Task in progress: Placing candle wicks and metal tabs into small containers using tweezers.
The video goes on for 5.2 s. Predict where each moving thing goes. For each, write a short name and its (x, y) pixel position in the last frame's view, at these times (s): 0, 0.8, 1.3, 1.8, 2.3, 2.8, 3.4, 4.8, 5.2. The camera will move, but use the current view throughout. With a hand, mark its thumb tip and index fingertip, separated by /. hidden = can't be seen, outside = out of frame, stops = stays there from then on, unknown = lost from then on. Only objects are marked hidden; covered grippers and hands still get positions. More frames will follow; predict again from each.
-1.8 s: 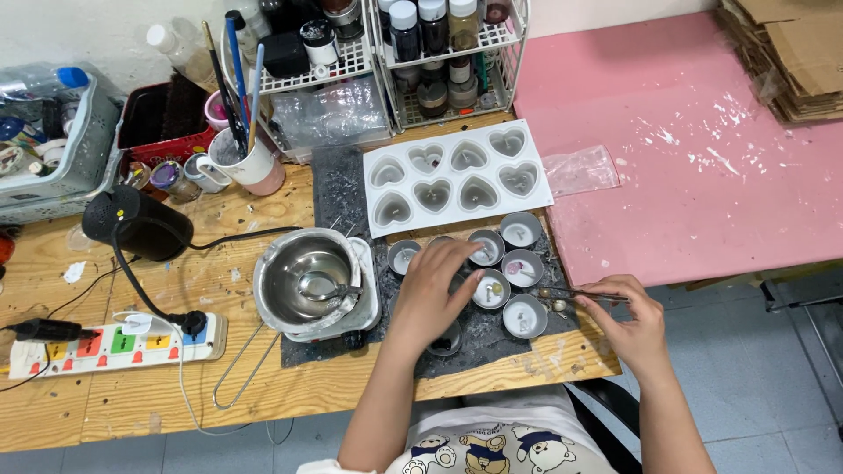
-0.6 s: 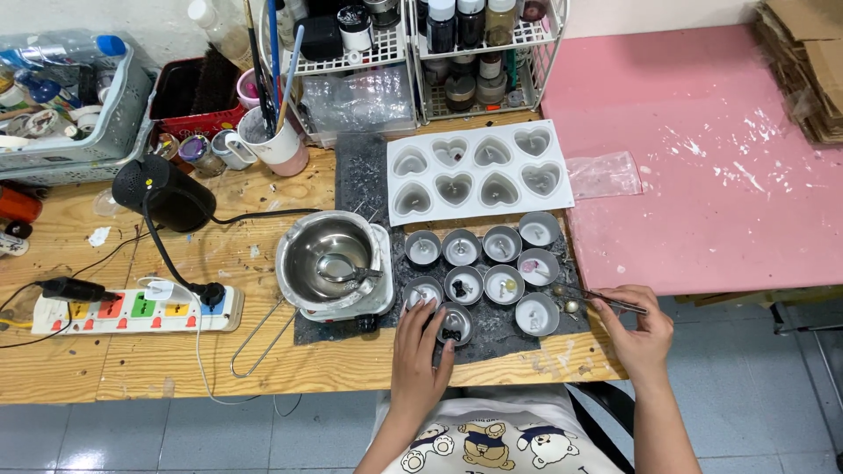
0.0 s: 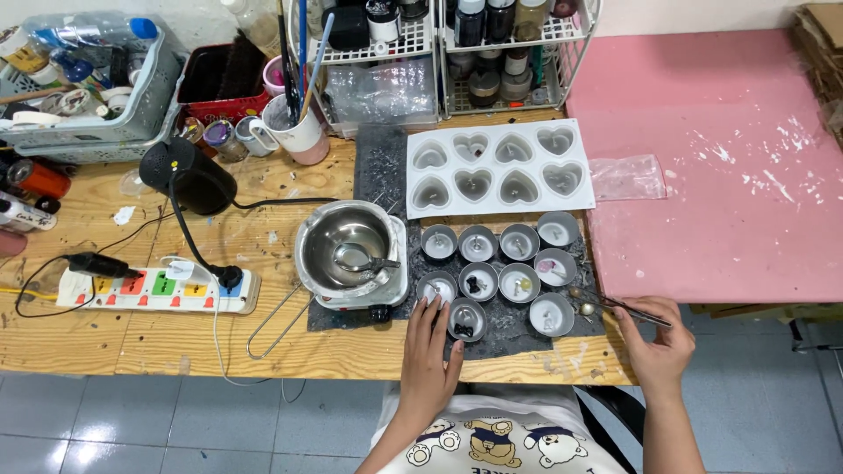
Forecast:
metal tweezers: (626, 308) (626, 312) (631, 314) (635, 316) (651, 315) (608, 232) (589, 229) (633, 325) (632, 326)
small amber bead: (574, 292) (574, 292) (574, 292) (574, 292) (574, 292) (554, 237) stops
left hand: (458, 343)/(445, 305) (457, 318)/(451, 291) (465, 298)/(435, 275) (467, 296)/(436, 284) (548, 269)/(529, 232) (540, 239)/(554, 219) (553, 260)/(549, 232) (555, 342)/(553, 290) (549, 347)/(547, 297)
right hand: (619, 310)/(631, 303) (619, 314)/(631, 308) (624, 315)/(636, 309) (625, 316)/(637, 312) (640, 314)/(651, 308) (600, 239)/(607, 226) (586, 235)/(592, 221) (623, 333)/(633, 319) (621, 326)/(632, 320)

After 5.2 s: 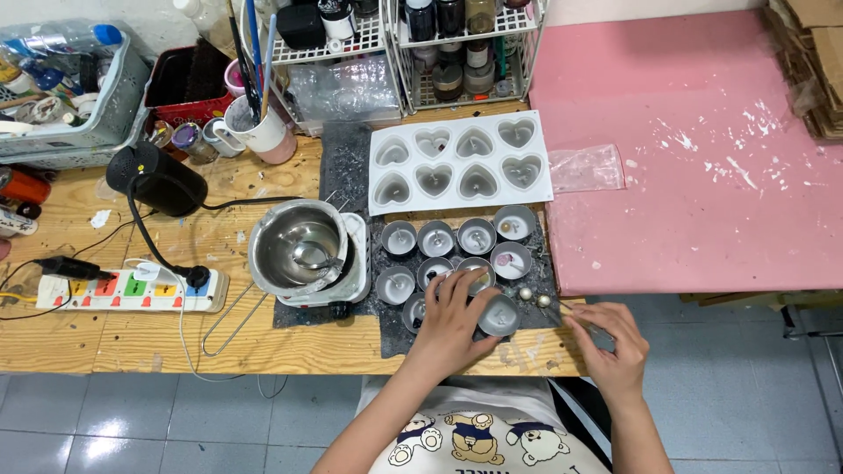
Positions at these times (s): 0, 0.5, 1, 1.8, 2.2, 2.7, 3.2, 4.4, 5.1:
metal tweezers: (580, 320) (547, 312) (559, 315) (326, 318) (269, 309) (251, 295) (310, 288) (546, 275) (551, 278)
left hand: (498, 342)/(494, 292) (490, 345)/(492, 295) (500, 338)/(489, 289) (375, 344)/(367, 314) (391, 328)/(380, 294) (398, 328)/(386, 299) (395, 322)/(385, 298) (391, 323)/(382, 294) (398, 324)/(397, 301)
right hand: (570, 320)/(579, 314) (540, 314)/(548, 305) (569, 310)/(576, 304) (441, 306)/(444, 295) (395, 303)/(394, 288) (402, 291)/(400, 274) (448, 278)/(449, 263) (594, 278)/(604, 278) (607, 195)/(633, 192)

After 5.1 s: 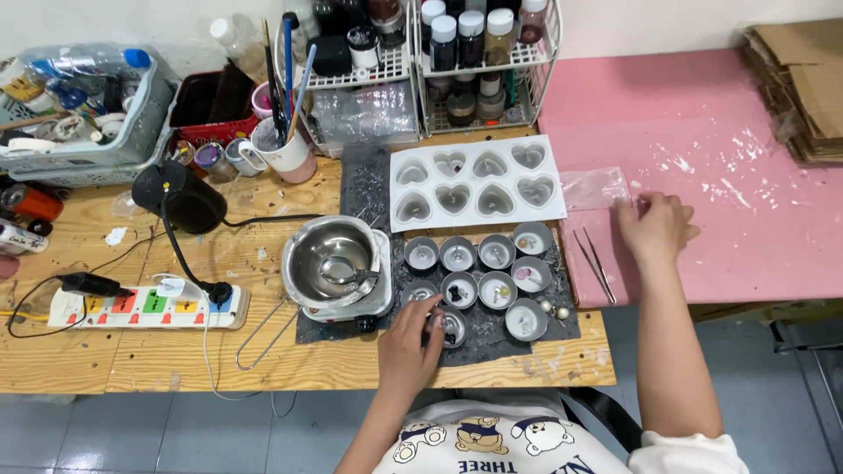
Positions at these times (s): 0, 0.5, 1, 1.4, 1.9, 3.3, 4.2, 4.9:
small clear zip bag: (594, 188) (552, 243) (500, 290) (489, 264) (476, 279) (514, 306) (505, 294) (502, 277)
pearl bead: (562, 312) (562, 312) hidden hidden hidden (573, 292) hidden hidden
pearl bead: (545, 305) (545, 305) (545, 305) (545, 305) (545, 305) (545, 305) (566, 283) hidden
left hand: (438, 321)/(438, 299) (556, 306)/(533, 239) (511, 299)/(504, 262) (497, 307)/(486, 296) (501, 308)/(477, 299) (531, 336)/(521, 273) (527, 325)/(509, 265) (516, 305)/(493, 247)
right hand: (619, 204)/(642, 202) (590, 268)/(599, 266) (538, 305)/(535, 293) (505, 310)/(506, 303) (508, 303)/(528, 297) (570, 307)/(570, 281) (566, 294)/(568, 277) (557, 318)/(561, 300)

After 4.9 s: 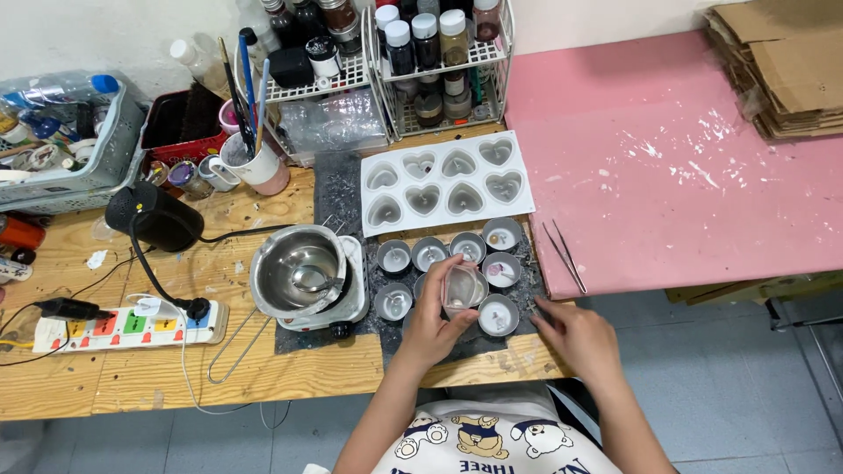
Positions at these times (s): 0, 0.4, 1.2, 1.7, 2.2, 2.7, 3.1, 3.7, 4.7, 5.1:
small clear zip bag: (462, 288) (466, 288) (476, 294) (463, 293) (482, 298) (471, 301) (460, 303) (457, 308) (461, 315) (446, 324)
left hand: (482, 314)/(457, 257) (488, 313)/(465, 258) (501, 319)/(475, 258) (487, 320)/(456, 259) (498, 327)/(474, 260) (461, 296)/(463, 287) (450, 292)/(450, 286) (449, 300)/(445, 292) (447, 307)/(447, 301) (440, 316)/(442, 311)
right hand: (534, 321)/(538, 302) (535, 316)/(537, 310) (552, 280)/(551, 271) (514, 306)/(514, 296) (486, 317)/(494, 271) (486, 299)/(483, 288) (472, 295)/(471, 288) (468, 303)/(467, 296) (474, 307)/(472, 300) (461, 320)/(457, 316)

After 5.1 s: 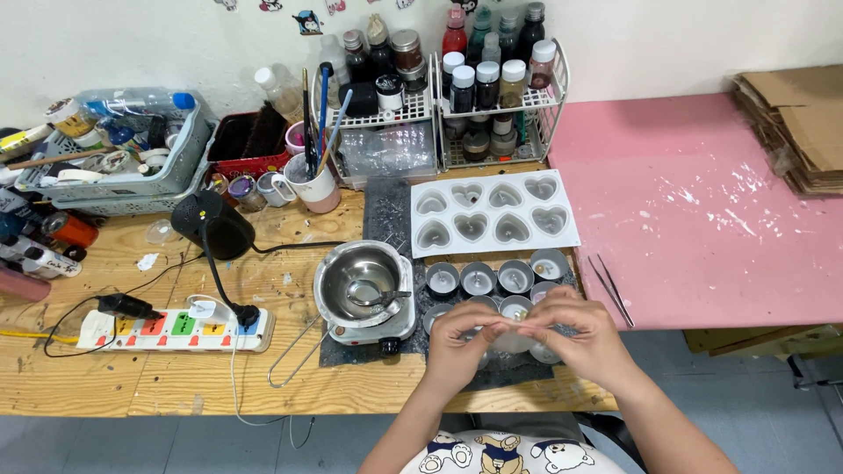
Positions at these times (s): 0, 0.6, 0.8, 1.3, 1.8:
small clear zip bag: (511, 336) (442, 202) (414, 199) (416, 226) (416, 226)
left hand: (506, 328)/(508, 324) (444, 385)/(459, 362) (437, 391)/(451, 371) (386, 399)/(404, 376) (331, 387)/(332, 370)
right hand: (526, 333)/(522, 329) (447, 196)/(451, 165) (420, 194)/(426, 161) (519, 255)/(505, 236) (786, 354)/(779, 358)

